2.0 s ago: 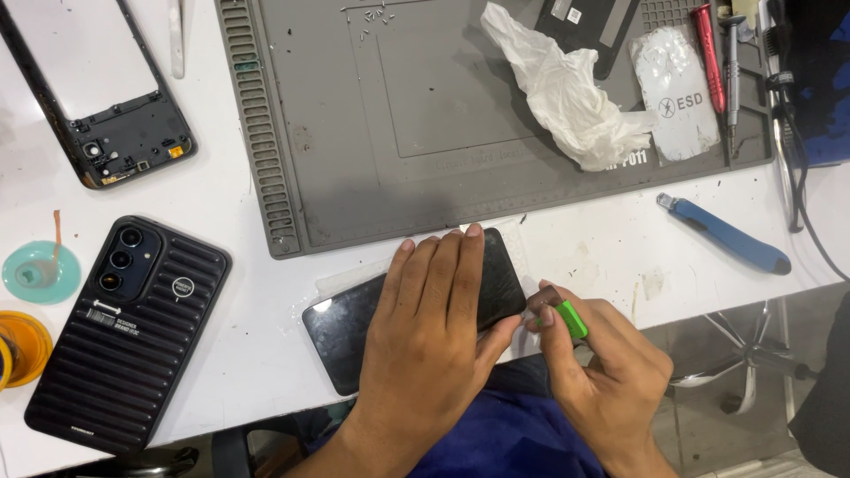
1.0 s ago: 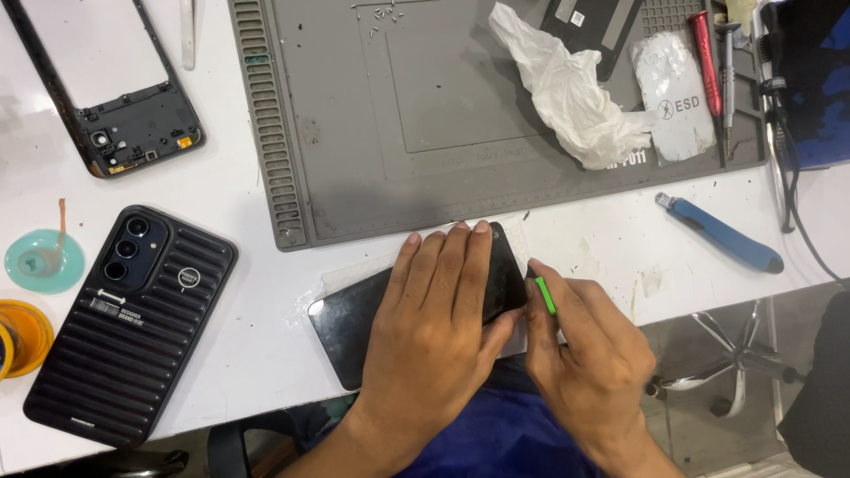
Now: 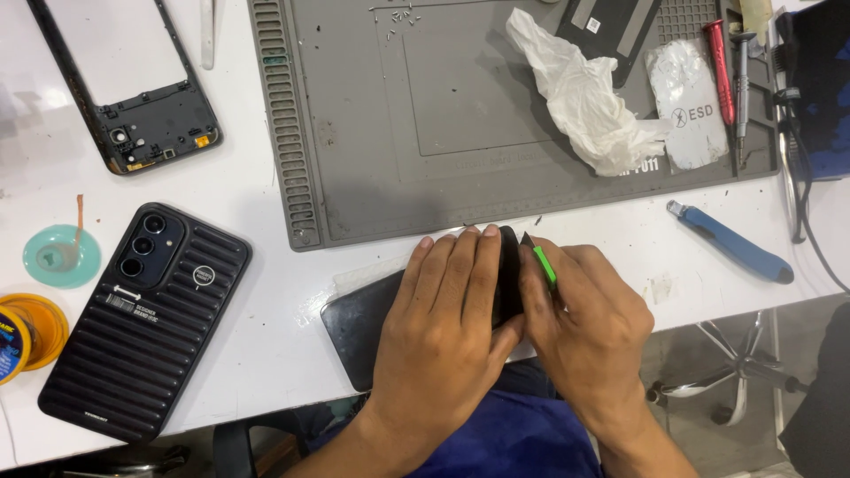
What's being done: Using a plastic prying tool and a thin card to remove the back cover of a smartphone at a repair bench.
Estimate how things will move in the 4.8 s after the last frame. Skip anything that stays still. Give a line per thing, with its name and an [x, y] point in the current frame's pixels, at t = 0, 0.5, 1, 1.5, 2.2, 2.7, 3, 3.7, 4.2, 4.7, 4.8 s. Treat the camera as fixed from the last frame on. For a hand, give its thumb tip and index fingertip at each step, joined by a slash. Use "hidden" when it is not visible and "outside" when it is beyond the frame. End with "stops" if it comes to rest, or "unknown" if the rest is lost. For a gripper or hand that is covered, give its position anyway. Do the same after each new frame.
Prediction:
black smartphone screen assembly: [428, 308] [431, 307] [440, 306] [435, 308] [436, 309] [434, 310] [428, 312] [412, 315] [392, 319] [386, 323] [376, 325]
green-handled prying blade: [542, 260] [584, 228] [590, 322] [569, 304] [566, 314] [549, 332] [529, 341] [477, 372] [437, 393] [408, 410] [399, 412]
left hand: [522, 308]/[493, 234] [534, 312]/[493, 232] [460, 353]/[412, 263] [436, 359]/[387, 275] [435, 356]/[387, 276] [435, 353]/[387, 277] [427, 362]/[369, 279] [392, 372]/[328, 305] [366, 390]/[298, 308] [363, 391]/[280, 316] [352, 403]/[283, 319]
right hand: [535, 253]/[531, 243] [560, 224]/[555, 226] [580, 310]/[564, 311] [581, 297]/[555, 309] [583, 313]/[545, 313] [558, 320]/[525, 316] [536, 331]/[506, 323] [483, 354]/[457, 349] [449, 374]/[419, 363] [427, 393]/[389, 379] [415, 401]/[381, 384]

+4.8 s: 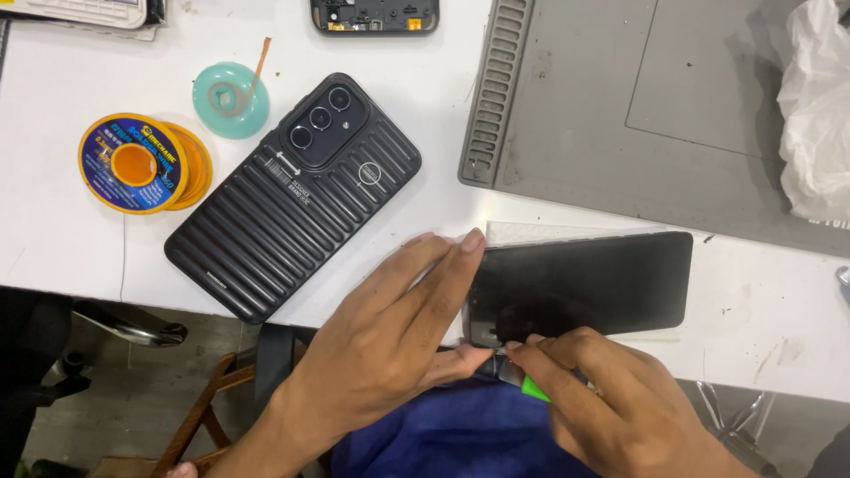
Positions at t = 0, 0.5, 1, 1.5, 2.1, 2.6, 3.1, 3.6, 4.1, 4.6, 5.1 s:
black smartphone screen assembly: [579, 288] [570, 292] [565, 290] [577, 292] [594, 284] [602, 326] [599, 323] [594, 321] [597, 324] stops
green-handled prying blade: [527, 381] [515, 375] [497, 388] [620, 370] [720, 285] [693, 262] [648, 228] [630, 225] [625, 205] [618, 203] [716, 314]
flat folded white tissue: [534, 234] [534, 234] [534, 234] [534, 234] [569, 342] [533, 225] [664, 272] [675, 312] [688, 354] [691, 349] [511, 327]
left hand: [506, 358]/[475, 247] [457, 323]/[473, 244] [464, 324]/[475, 252] [485, 326]/[481, 245] [523, 335]/[524, 213] [611, 384]/[610, 273] [626, 373]/[609, 280] [624, 369]/[604, 283] [620, 372]/[610, 283] [622, 371]/[613, 284] [567, 412]/[512, 317]
right hand: [542, 376]/[518, 348] [536, 383]/[500, 348] [533, 395]/[500, 361] [579, 354]/[580, 343] [690, 285]/[692, 278] [660, 260]/[659, 253] [615, 228]/[616, 222] [609, 221]/[612, 216] [601, 212]/[599, 207] [598, 210]/[598, 203] [675, 310]/[666, 303]

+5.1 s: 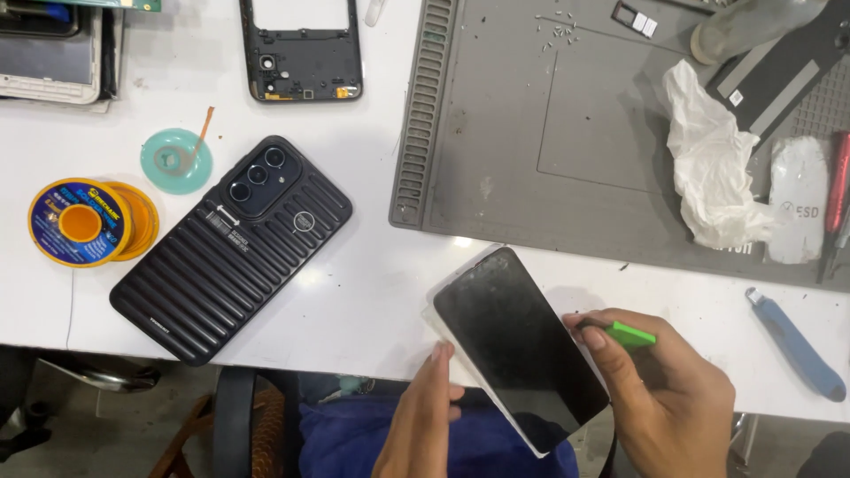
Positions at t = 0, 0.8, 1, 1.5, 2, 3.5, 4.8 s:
black smartphone screen assembly: [522, 349] [526, 346] [523, 347] [506, 246] [523, 224] [519, 242] [523, 237]
green-handled prying blade: [623, 332] [655, 284] [644, 275] [729, 282] [653, 150] [631, 144] [624, 148]
flat folded white tissue: [454, 353] [498, 271] [494, 269] [528, 148] [511, 125] [507, 126] [499, 137]
left hand: [488, 432]/[446, 343] [564, 363]/[548, 303] [566, 363]/[544, 303] [534, 274]/[568, 167] [571, 219]/[518, 129] [574, 226]/[520, 126] [565, 241]/[514, 141]
right hand: [588, 330]/[583, 324] [628, 277]/[622, 278] [616, 270]/[614, 269] [698, 271]/[684, 271] [630, 153]/[614, 159] [612, 145]/[610, 139] [614, 141]/[602, 129]

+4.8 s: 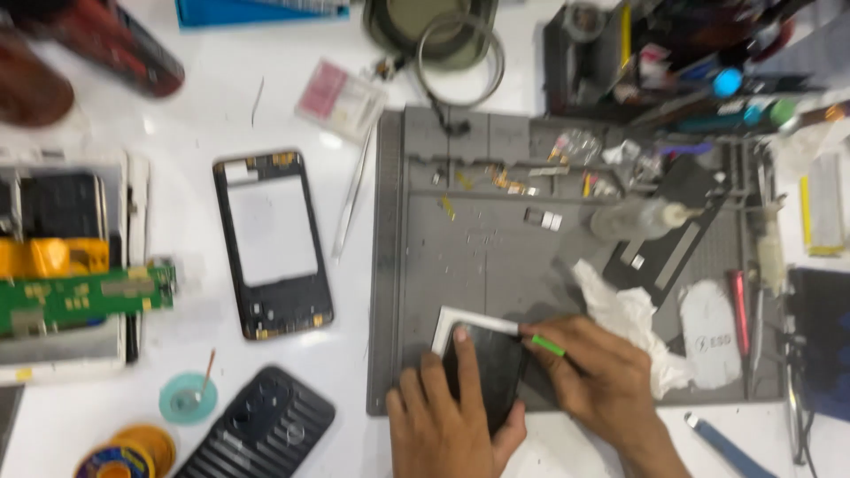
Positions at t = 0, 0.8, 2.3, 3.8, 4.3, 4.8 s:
green-handled prying blade: [542, 343] [544, 341] [530, 335] [501, 322] [488, 334] [482, 323]
right hand: [534, 336]/[523, 326] [534, 350]/[527, 336] [514, 334]/[510, 326] [487, 330]/[485, 320] [485, 331]/[480, 325] [477, 324]/[473, 317]

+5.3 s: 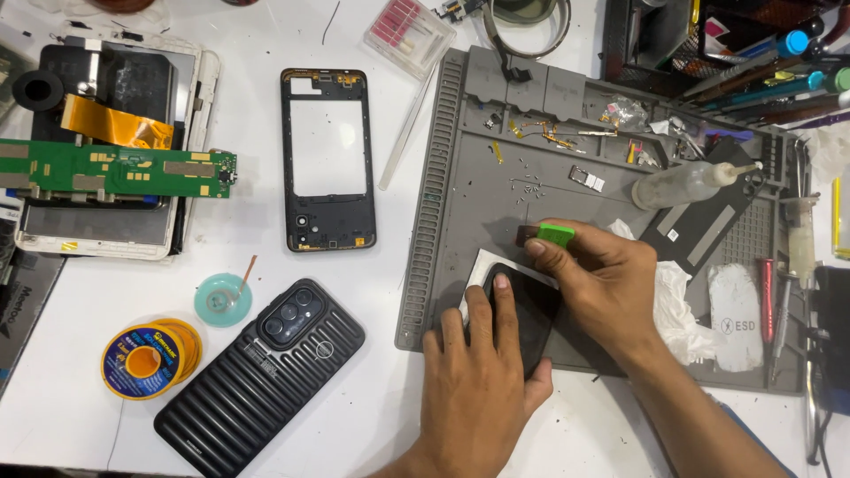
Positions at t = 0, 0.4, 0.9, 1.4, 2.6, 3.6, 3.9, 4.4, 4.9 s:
black smartphone screen assembly: [502, 345] [500, 345] [500, 345] [503, 345] [502, 350] [497, 364] [500, 350] stops
green-handled prying blade: [547, 234] [529, 248] [527, 252] [519, 265] [515, 274] [490, 321] [563, 224] [553, 264] [541, 277]
left hand: [545, 355]/[500, 280] [543, 356]/[502, 281] [542, 355]/[502, 281] [542, 356]/[502, 282] [531, 393]/[495, 324] [520, 388]/[492, 334] [532, 396]/[491, 330] [541, 365]/[509, 296] [539, 360]/[510, 295]
right hand: [529, 248]/[528, 238] [518, 258]/[515, 250] [517, 256]/[511, 253] [522, 254]/[501, 261] [524, 265]/[492, 282] [492, 306]/[468, 326] [545, 247]/[531, 227] [541, 269]/[538, 265] [538, 277]/[534, 265]

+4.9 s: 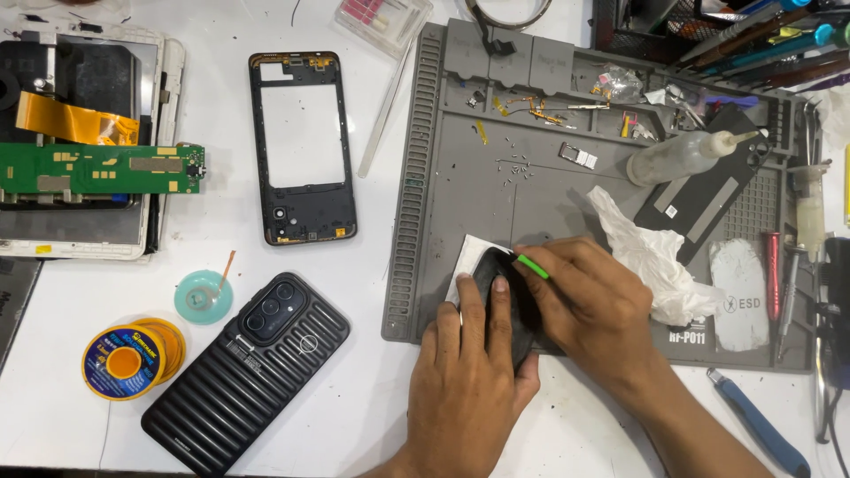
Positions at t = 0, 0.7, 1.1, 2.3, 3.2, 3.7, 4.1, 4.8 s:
black smartphone screen assembly: [489, 337] [489, 338] [488, 337] [488, 337] [501, 353] [483, 360] stops
green-handled prying blade: [529, 263] [555, 251] [535, 252] [516, 248] [618, 279] [556, 254] [529, 255] [527, 274]
flat folded white tissue: [470, 251] [470, 251] [469, 250] [472, 251] [487, 252] [517, 262] [484, 251] [489, 253]
left hand: [532, 348]/[498, 282] [533, 348]/[496, 282] [532, 348]/[497, 281] [531, 346]/[497, 284] [513, 351]/[512, 283] [520, 347]/[498, 256] [508, 347]/[489, 266] [522, 380]/[489, 268]
right hand: [525, 263]/[521, 251] [541, 253]/[540, 243] [526, 255]/[522, 247] [512, 245]/[505, 242] [598, 298]/[614, 253] [545, 268]/[545, 246] [521, 266]/[522, 250] [554, 278]/[525, 265]

